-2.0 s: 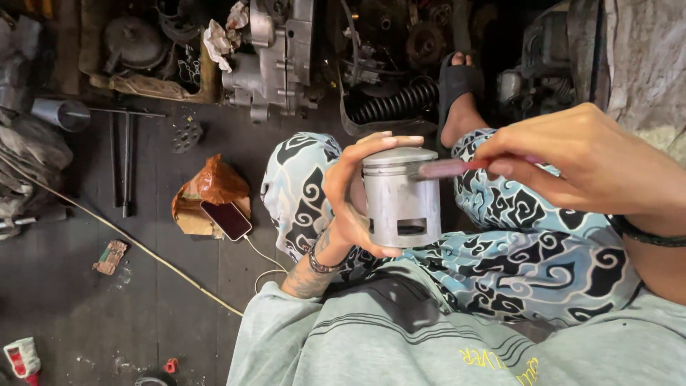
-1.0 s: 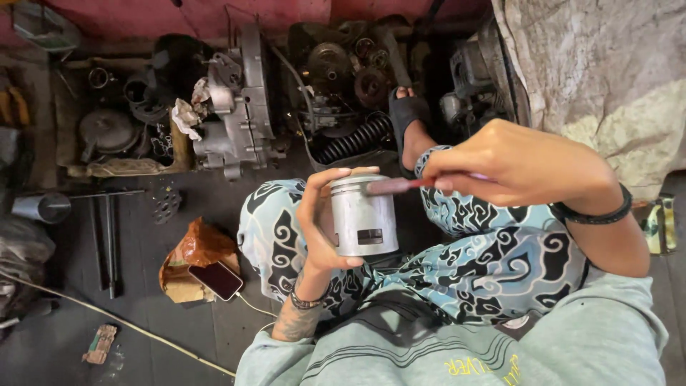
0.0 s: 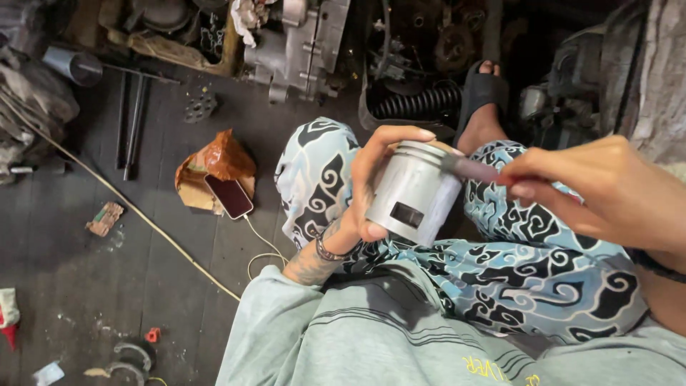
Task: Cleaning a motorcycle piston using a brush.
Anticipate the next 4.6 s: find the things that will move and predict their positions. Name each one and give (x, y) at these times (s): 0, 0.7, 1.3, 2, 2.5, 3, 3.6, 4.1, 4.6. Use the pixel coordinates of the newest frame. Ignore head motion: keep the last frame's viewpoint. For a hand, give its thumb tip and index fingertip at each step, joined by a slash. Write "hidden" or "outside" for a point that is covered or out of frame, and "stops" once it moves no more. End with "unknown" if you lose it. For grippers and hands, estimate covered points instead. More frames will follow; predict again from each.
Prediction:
silver metal piston: (416, 193) (410, 185) (413, 187) (419, 187) (420, 190) (410, 134) (409, 135) (413, 138) (416, 142)
red toothbrush: (531, 186) (531, 187) (528, 180) (532, 186) (512, 231) (531, 172) (521, 211) (559, 212) (559, 214)
left hand: (388, 235)/(426, 136) (388, 234)/(411, 128) (390, 238)/(416, 130) (395, 237)/(421, 130) (397, 238)/(422, 132) (405, 172)/(385, 92) (395, 189)/(386, 79) (393, 193)/(389, 83) (398, 208)/(389, 83)
right hand: (525, 196)/(513, 181) (524, 196)/(508, 182) (527, 191)/(512, 174) (529, 193)/(516, 181) (520, 236)/(503, 229) (532, 183)/(520, 151) (566, 224)/(535, 238) (577, 270)/(569, 236) (606, 258)/(566, 242)

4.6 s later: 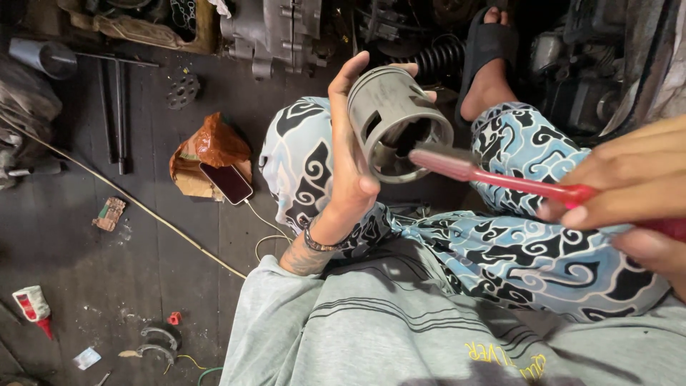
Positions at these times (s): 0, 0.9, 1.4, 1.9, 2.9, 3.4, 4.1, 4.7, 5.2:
silver metal piston: (398, 123) (512, 164) (493, 184) (491, 198) (486, 207) (477, 213) (446, 166) (469, 137) (434, 119)
red toothbrush: (563, 193) (609, 138) (624, 188) (625, 196) (604, 174) (571, 149) (509, 116) (553, 67) outside
left hand: (379, 202)/(365, 55) (472, 270)/(500, 70) (478, 193)/(474, 205) (466, 167)/(478, 201) (462, 203)/(472, 227) (431, 225)/(495, 188) (443, 169)/(470, 140) (431, 168)/(441, 129) (433, 165)/(414, 78)
right hand: (615, 241)/(570, 224) (535, 121)/(540, 91) (510, 167)/(532, 117) (513, 194)/(520, 137) (511, 230)/(493, 141) (525, 233)/(487, 157) (483, 171)/(447, 143) (525, 111)/(466, 102) outside

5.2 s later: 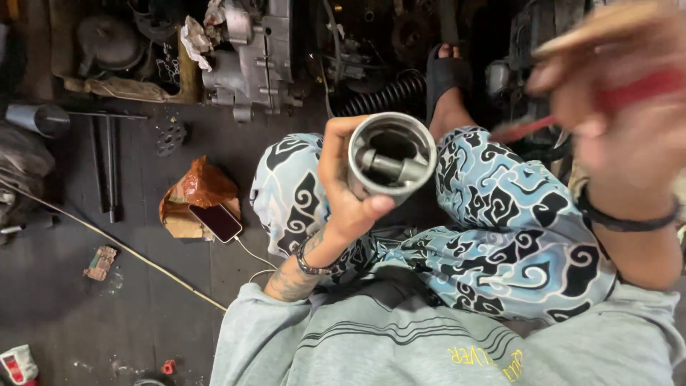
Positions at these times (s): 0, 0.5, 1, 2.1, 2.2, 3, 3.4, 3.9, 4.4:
silver metal piston: (390, 159) (419, 207) (420, 211) (423, 202) (424, 200) (402, 173) (402, 170) (391, 164) (391, 172)
red toothbrush: (595, 105) (544, 162) (512, 139) (536, 176) (541, 175) (538, 177) (532, 174) (506, 212) (502, 156)
left hand: (391, 200)/(370, 123) (390, 220)/(424, 170) (396, 227)/(422, 173) (394, 205)/(432, 168) (392, 202)/(432, 168) (384, 228)/(405, 122) (405, 233)/(401, 118) (380, 209)/(393, 113) (359, 169)/(389, 118)
right hand: outside/(587, 26) (660, 108)/(580, 139) (538, 83)/(506, 136) (591, 165)/(531, 162) (632, 170)/(549, 158) (592, 175)/(583, 162) (621, 173)/(588, 161) (538, 243)/(542, 233) (510, 166)/(498, 153)

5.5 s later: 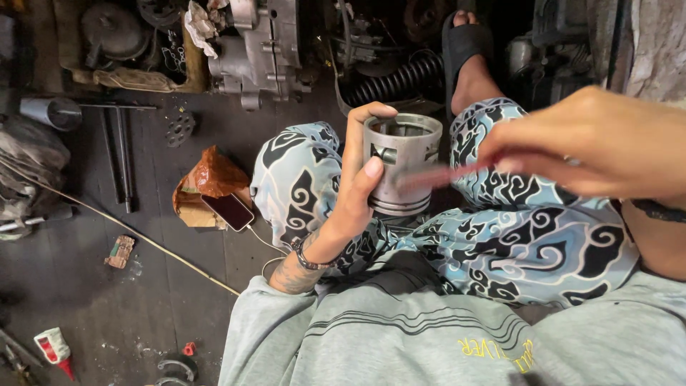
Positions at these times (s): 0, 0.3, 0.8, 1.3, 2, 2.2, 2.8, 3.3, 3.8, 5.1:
red toothbrush: (498, 162) (492, 167) (496, 156) (495, 142) (496, 146) (486, 168) (492, 157) (480, 182) (487, 159) (484, 158)
right hand: (515, 167)/(492, 161) (512, 173)/(495, 170) (516, 163)/(496, 158) (516, 153)/(496, 146) (520, 158)/(497, 145) (505, 173)/(488, 167) (514, 165)/(496, 156) (502, 192)/(485, 183) (514, 164)/(494, 156) (507, 163)/(490, 152)

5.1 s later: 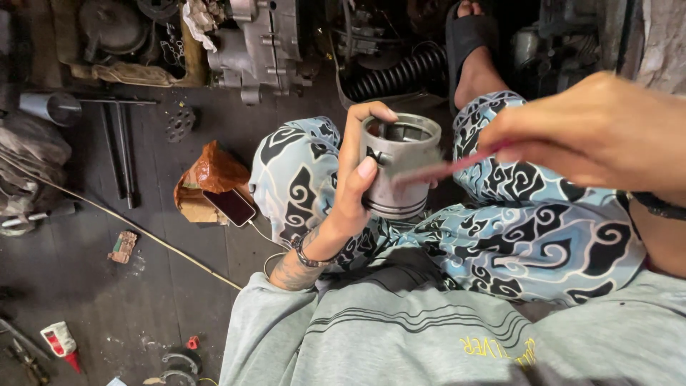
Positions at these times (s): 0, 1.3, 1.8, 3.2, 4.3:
silver metal piston: (399, 165) (389, 169) (393, 173) (390, 154) (384, 155)
red toothbrush: (488, 153) (481, 165) (508, 114) (484, 146) (485, 148)
left hand: (375, 165)/(389, 117) (351, 159)/(402, 108) (355, 158)/(425, 116) (348, 145)/(386, 88) (331, 138)/(378, 93)
right hand: (511, 159)/(494, 147) (502, 168)/(491, 160) (520, 120)/(504, 112) (504, 153)/(474, 148) (509, 155)/(480, 149)

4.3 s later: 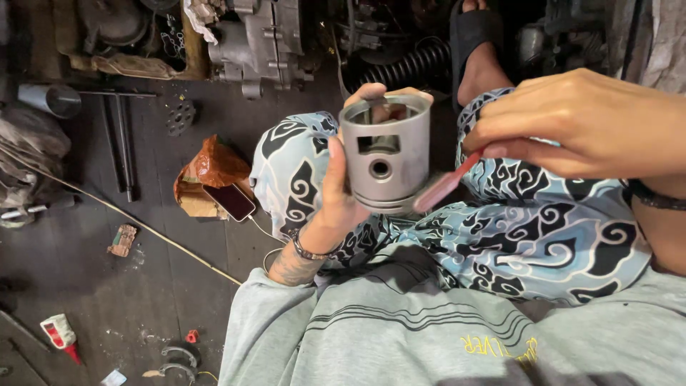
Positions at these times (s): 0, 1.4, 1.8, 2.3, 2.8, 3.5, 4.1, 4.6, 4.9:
silver metal piston: (386, 153) (375, 153) (381, 141) (384, 123) (395, 128) (400, 150) (400, 158) (394, 163) (400, 154)
red toothbrush: (488, 148) (492, 138) (492, 146) (482, 147) (487, 150) (496, 126) (493, 149) (502, 131) (502, 127)
left hand: (334, 136)/(381, 91) (325, 151)/(368, 92) (350, 157)/(354, 90) (395, 158)/(354, 107) (395, 158)/(370, 101) (380, 164)/(390, 89) (368, 157)/(403, 91) (354, 159)/(404, 88) (375, 171)/(393, 79)
right hand: (512, 154)/(483, 148) (511, 143)/(494, 135) (506, 158)/(490, 146) (489, 159)/(473, 144) (501, 155)/(477, 144) (513, 129)/(498, 119) (511, 157)/(491, 141) (511, 133)/(501, 125) (512, 128)/(499, 121)

